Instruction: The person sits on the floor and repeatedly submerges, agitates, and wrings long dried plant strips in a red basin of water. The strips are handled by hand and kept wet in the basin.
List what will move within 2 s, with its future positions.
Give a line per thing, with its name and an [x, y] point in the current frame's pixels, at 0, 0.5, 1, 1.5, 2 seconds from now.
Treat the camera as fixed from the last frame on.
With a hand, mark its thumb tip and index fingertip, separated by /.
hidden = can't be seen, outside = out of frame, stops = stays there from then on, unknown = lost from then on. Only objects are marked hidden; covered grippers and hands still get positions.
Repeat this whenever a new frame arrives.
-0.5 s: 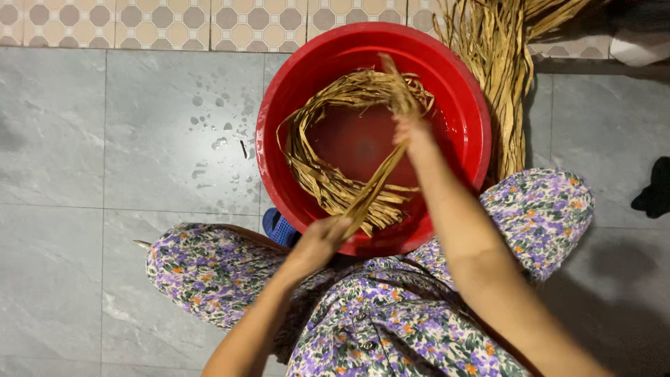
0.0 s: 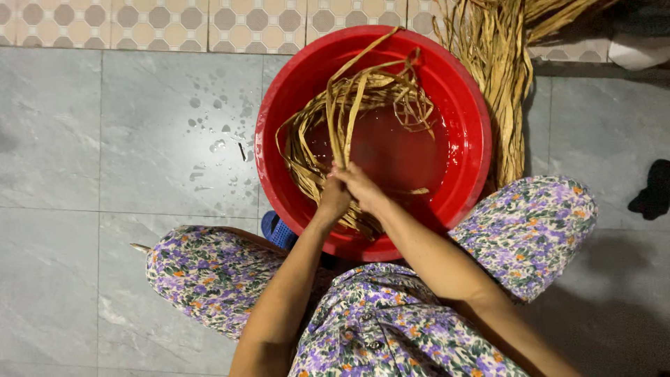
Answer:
small bunch of dried plant strips: [343, 110] [365, 108] [344, 108] [377, 163] [309, 106]
left hand: [351, 189]/[353, 170] [347, 187]/[349, 182] [347, 159]/[361, 167] [307, 230]/[317, 236] [320, 186]/[327, 168]
right hand: [335, 164]/[343, 163] [391, 152]/[390, 156] [345, 158]/[340, 158] [406, 116]/[402, 113] [365, 134]/[363, 136]

